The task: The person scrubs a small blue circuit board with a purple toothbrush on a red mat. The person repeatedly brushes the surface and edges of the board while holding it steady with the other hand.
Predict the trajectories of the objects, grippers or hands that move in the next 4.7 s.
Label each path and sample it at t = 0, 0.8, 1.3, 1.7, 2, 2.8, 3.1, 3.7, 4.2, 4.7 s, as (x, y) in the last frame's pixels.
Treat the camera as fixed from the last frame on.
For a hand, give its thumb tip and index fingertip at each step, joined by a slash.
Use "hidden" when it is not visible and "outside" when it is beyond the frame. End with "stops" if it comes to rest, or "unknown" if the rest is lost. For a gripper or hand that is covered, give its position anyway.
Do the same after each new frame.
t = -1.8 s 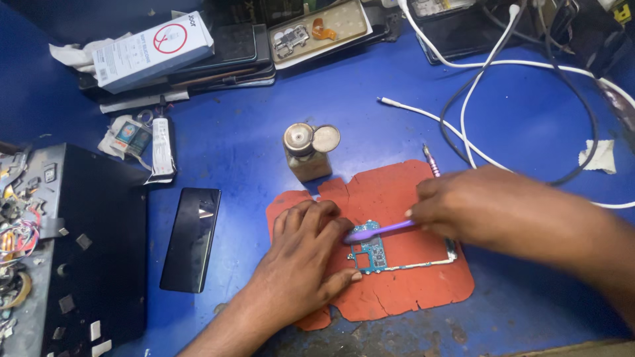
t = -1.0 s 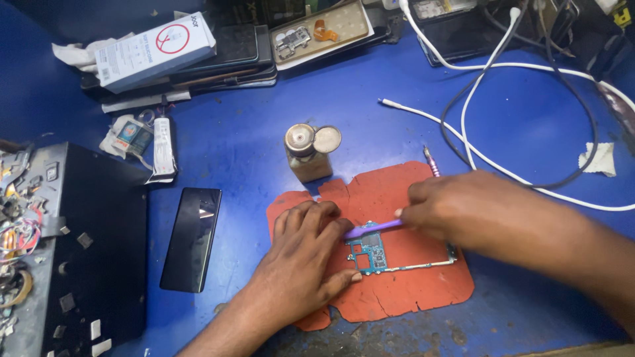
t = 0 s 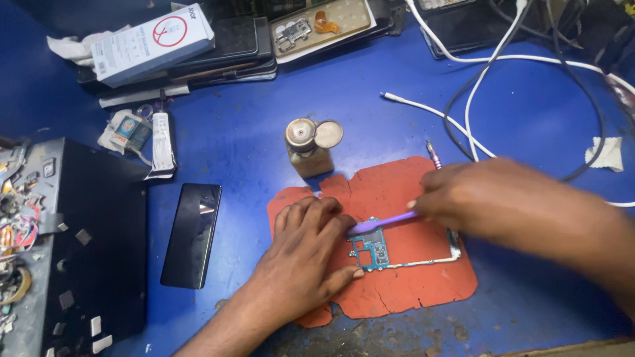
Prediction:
purple toothbrush: (385, 221) (379, 225) (402, 212) (402, 190) (389, 228) (398, 220) (394, 235) (389, 247) (391, 226) (387, 223)
left hand: (358, 276)/(349, 222) (358, 277)/(349, 223) (358, 277)/(348, 221) (356, 276)/(349, 221) (343, 276)/(358, 225) stops
right hand: (440, 225)/(427, 220) (441, 223)/(420, 216) (458, 212)/(432, 199) (451, 172)/(434, 159) (420, 209)/(413, 196) (425, 210)/(418, 206) (436, 213)/(418, 211) (431, 216)/(418, 212) (428, 205)/(408, 205) (433, 209)/(415, 205)

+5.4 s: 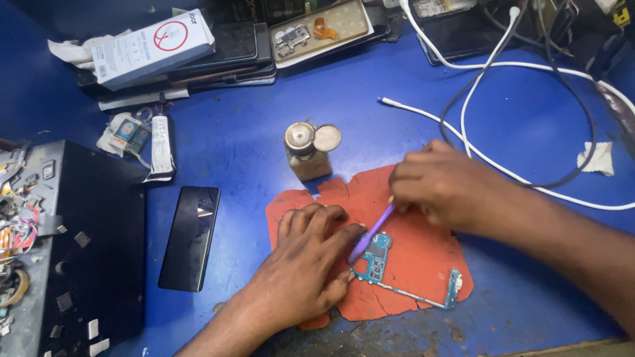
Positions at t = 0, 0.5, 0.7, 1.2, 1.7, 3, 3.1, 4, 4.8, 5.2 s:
purple toothbrush: (375, 229) (385, 214) (378, 233) (383, 231) (392, 214) (388, 238) (384, 251) (386, 251) (392, 232) (382, 255)
right hand: (415, 203)/(410, 202) (418, 198)/(413, 196) (418, 209)/(413, 208) (422, 205)/(416, 203) (424, 199)/(416, 191) (427, 213)/(420, 215) (425, 215)/(419, 214) (424, 216)/(416, 214) (433, 214)/(417, 208) (425, 221)/(413, 218)

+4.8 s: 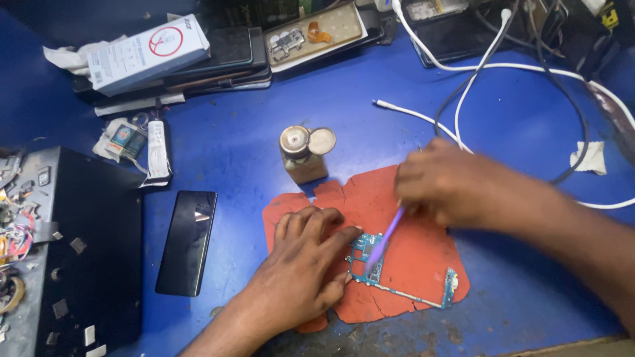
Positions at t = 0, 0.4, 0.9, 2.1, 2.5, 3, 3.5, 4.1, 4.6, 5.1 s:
purple toothbrush: (388, 234) (379, 258) (385, 231) (390, 221) (383, 238) (391, 223) (380, 258) (383, 254) (397, 220) (387, 249)
right hand: (428, 215)/(413, 210) (421, 223)/(408, 220) (431, 218)/(409, 212) (412, 208)/(405, 205) (425, 214)/(413, 215) (423, 204)/(415, 205) (431, 221)/(412, 219) (422, 221)/(405, 216) (425, 205)/(414, 199) (436, 216)/(414, 213)

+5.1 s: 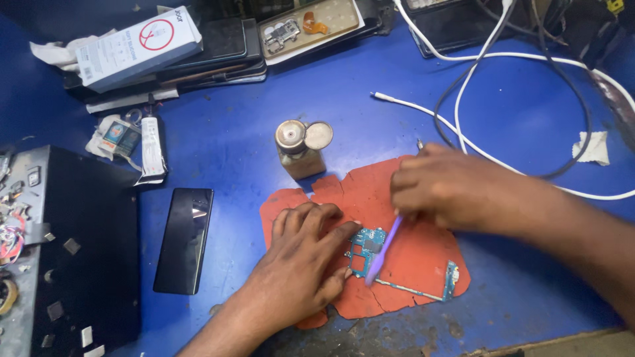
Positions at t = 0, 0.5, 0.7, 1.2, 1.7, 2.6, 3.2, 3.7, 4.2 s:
purple toothbrush: (386, 246) (387, 226) (390, 213) (382, 233) (381, 226) (387, 226) (392, 219) (388, 238) (388, 234)
right hand: (435, 212)/(413, 208) (430, 204)/(414, 198) (425, 196)/(413, 194) (433, 207)/(414, 204) (429, 202)/(410, 199) (436, 204)/(418, 200) (427, 206)/(411, 201) (430, 208)/(418, 208) (430, 211)/(413, 204)

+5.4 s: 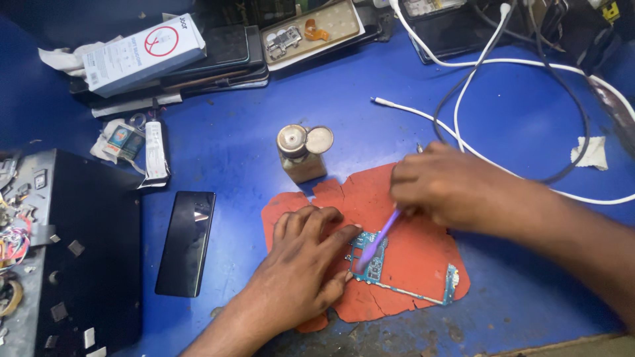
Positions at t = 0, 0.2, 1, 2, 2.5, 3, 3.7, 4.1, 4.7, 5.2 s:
purple toothbrush: (382, 235) (391, 215) (387, 221) (392, 217) (389, 234) (388, 237) (384, 254) (393, 233) (390, 250) (389, 225)
right hand: (423, 205)/(408, 205) (425, 196)/(413, 193) (428, 200)/(410, 197) (422, 203)/(415, 197) (427, 207)/(417, 205) (430, 211)/(415, 207) (423, 215)/(413, 211) (431, 210)/(420, 208) (428, 217)/(418, 211) (434, 203)/(415, 197)

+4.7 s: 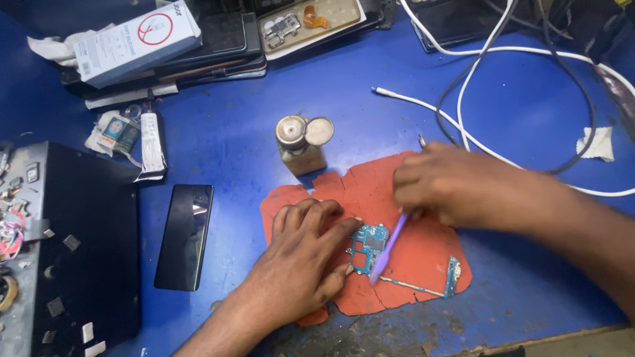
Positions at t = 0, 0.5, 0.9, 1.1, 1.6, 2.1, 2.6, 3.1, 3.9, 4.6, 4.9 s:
purple toothbrush: (390, 245) (390, 220) (383, 235) (382, 232) (393, 208) (391, 234) (386, 248) (394, 229) (401, 218) (385, 223) (381, 205)
small blue circuit board: (370, 250) (370, 252) (371, 252) (371, 252) (371, 252) (368, 250) (359, 266) (359, 266) (359, 266) (371, 254) (364, 253)
left hand: (345, 273)/(354, 221) (344, 272)/(354, 223) (343, 273)/(353, 223) (343, 273)/(353, 221) (345, 273)/(353, 221) (344, 272)/(353, 221) outside outside (397, 339)/(390, 326) (357, 282)/(358, 224) (361, 286)/(346, 226)
right hand: (429, 211)/(419, 205) (435, 197)/(416, 191) (423, 204)/(412, 200) (428, 201)/(415, 198) (425, 190)/(415, 187) (428, 209)/(418, 207) (426, 208)/(413, 211) (431, 205)/(417, 205) (427, 201)/(418, 200) (426, 195)/(418, 197) (420, 182)/(410, 178)

